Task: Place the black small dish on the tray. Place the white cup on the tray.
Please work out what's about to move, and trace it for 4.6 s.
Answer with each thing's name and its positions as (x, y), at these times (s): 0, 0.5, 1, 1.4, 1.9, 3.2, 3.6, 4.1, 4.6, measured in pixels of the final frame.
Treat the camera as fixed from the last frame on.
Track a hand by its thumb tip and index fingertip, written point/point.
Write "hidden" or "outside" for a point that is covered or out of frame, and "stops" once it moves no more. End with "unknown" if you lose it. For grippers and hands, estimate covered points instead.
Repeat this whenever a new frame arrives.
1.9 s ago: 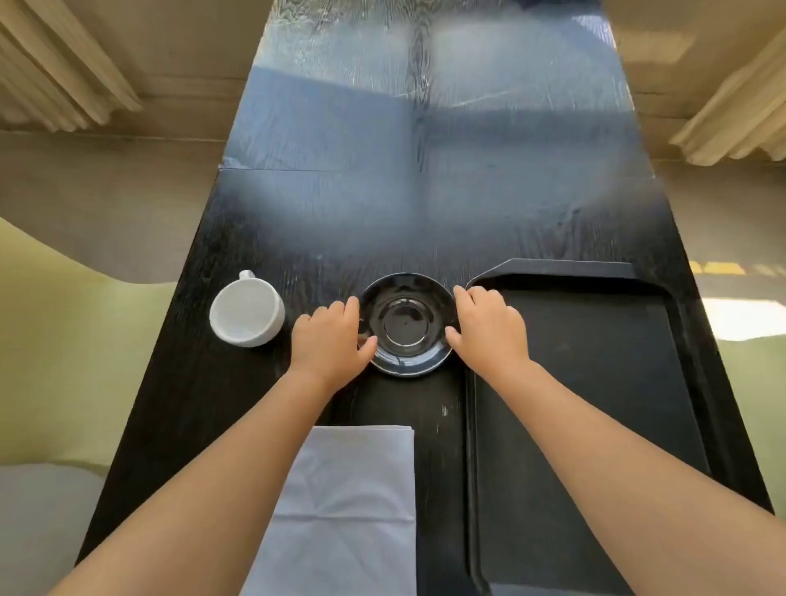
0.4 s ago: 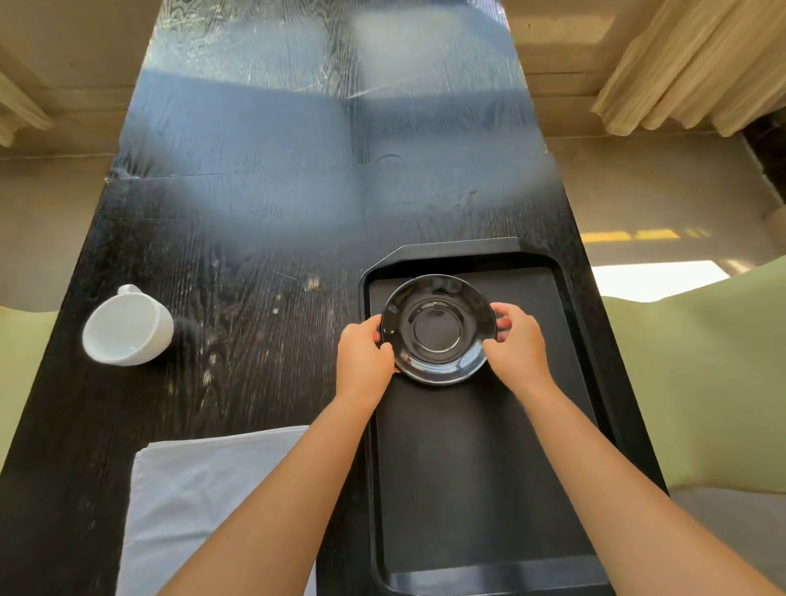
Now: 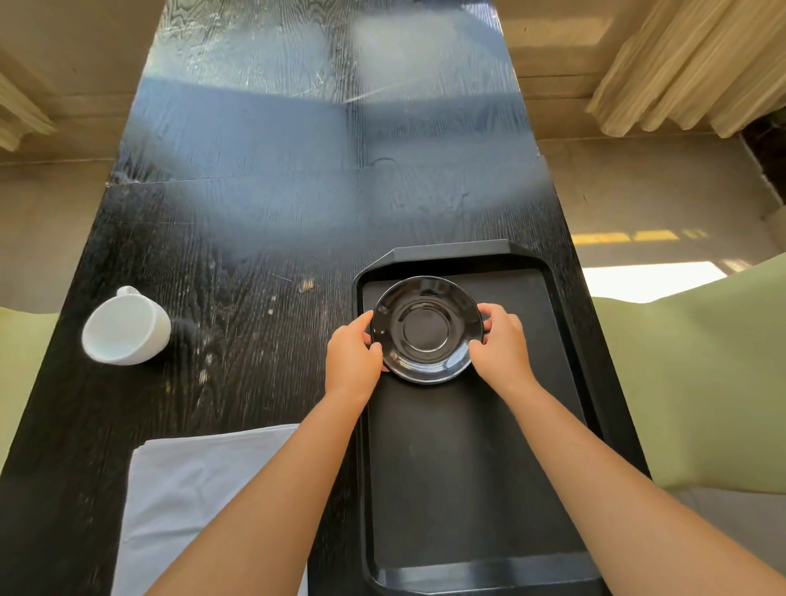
white cup: (125, 329) (125, 329) (125, 329) (125, 329) (153, 347) (416, 519) (405, 530) stops
left hand: (370, 343)/(369, 305) (347, 340)/(339, 325) (95, 377)/(80, 352) (110, 345)/(80, 310) (141, 376)/(126, 333) (386, 538)/(398, 480) (374, 543)/(388, 484) (360, 552)/(351, 490) outside/(129, 562)
right hand: (472, 342)/(475, 306) (382, 335)/(390, 315) (170, 360)/(170, 317) (147, 349)/(140, 317) (168, 368)/(184, 357) (417, 548)/(449, 506) (411, 562)/(443, 513) (437, 550)/(459, 508) outside/(228, 536)

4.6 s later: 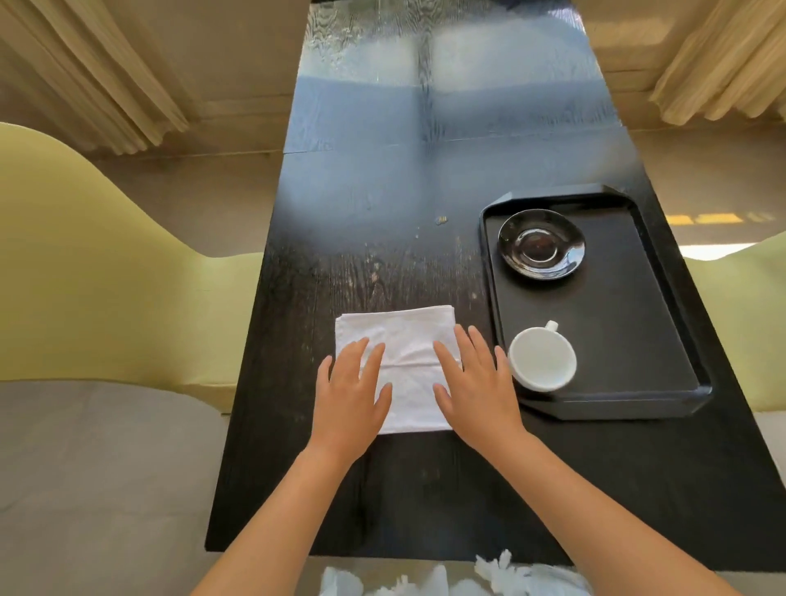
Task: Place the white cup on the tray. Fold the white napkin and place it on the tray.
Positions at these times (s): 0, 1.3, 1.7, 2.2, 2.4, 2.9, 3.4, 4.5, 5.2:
white cloth napkin: (399, 366) (396, 373) (392, 406) (395, 386) (397, 386) (398, 384) (398, 386) (391, 397) (601, 310)
left hand: (393, 386)/(380, 347) (317, 441)/(327, 440) (327, 421)/(335, 415) (342, 348)/(345, 348) (344, 346)/(347, 344) (392, 391)/(397, 361) (360, 374)/(348, 342) (339, 366)/(345, 356) (543, 237)/(565, 237)
right hand: (433, 380)/(438, 337) (470, 434)/(461, 433) (445, 437)/(439, 436) (453, 365)/(452, 367) (454, 365)/(455, 369) (403, 391)/(411, 359) (437, 394)/(450, 357) (454, 413)/(445, 410) (679, 366)/(681, 356)

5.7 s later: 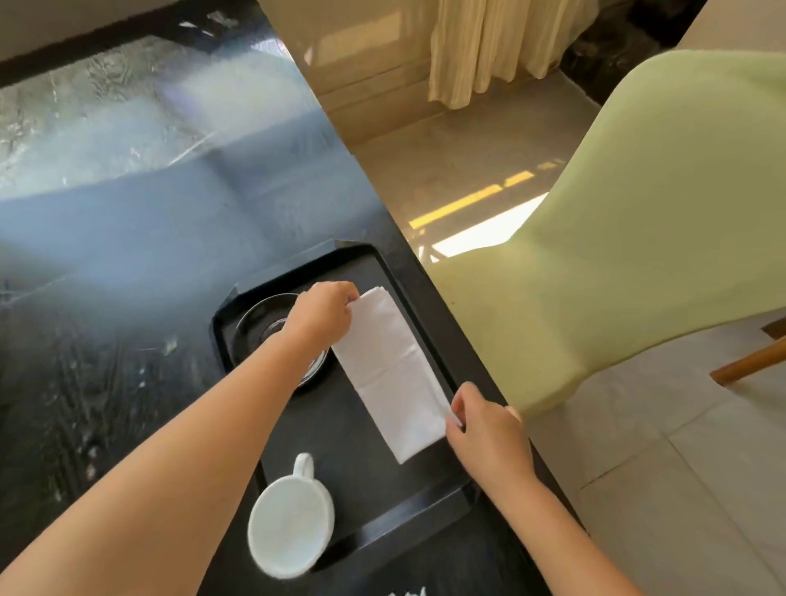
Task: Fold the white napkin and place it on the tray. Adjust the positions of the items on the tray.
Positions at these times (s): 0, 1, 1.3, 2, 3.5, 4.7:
small black saucer: (279, 340) (279, 340) (279, 340) (284, 343) (290, 356) (290, 356)
white cup: (291, 525) (291, 525) (291, 525) (291, 525) (311, 467) (323, 449)
left hand: (337, 304)/(355, 302) (391, 358)/(391, 311) (316, 329)/(305, 297) (240, 374)/(236, 370) (293, 491)/(279, 460) (267, 432)/(261, 416)
right hand: (448, 411)/(455, 413) (465, 450)/(456, 403) (388, 378)/(385, 343) (334, 334)/(330, 315) (338, 449)/(332, 431) (360, 422)/(359, 397)

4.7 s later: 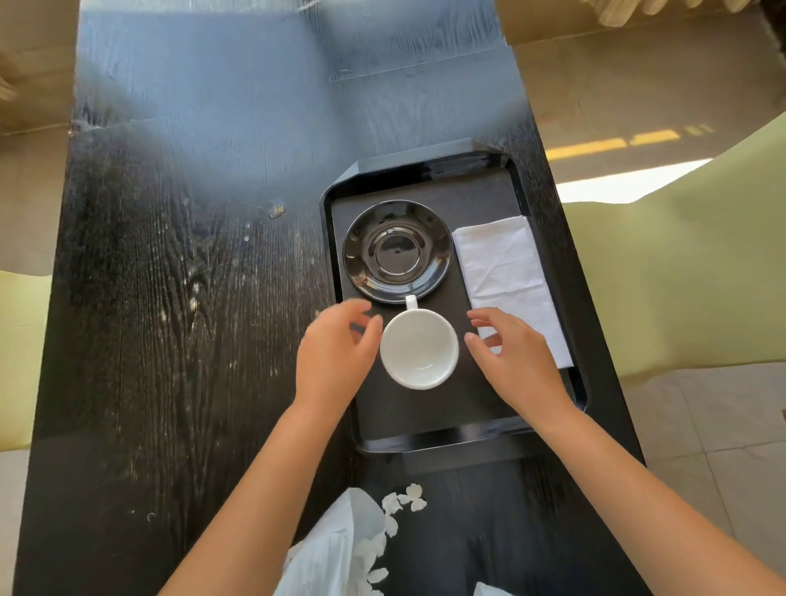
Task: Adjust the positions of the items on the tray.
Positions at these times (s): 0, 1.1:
left hand: (376, 316)/(368, 300) (492, 314)/(515, 255)
right hand: (464, 336)/(466, 312) (480, 351)/(491, 303)

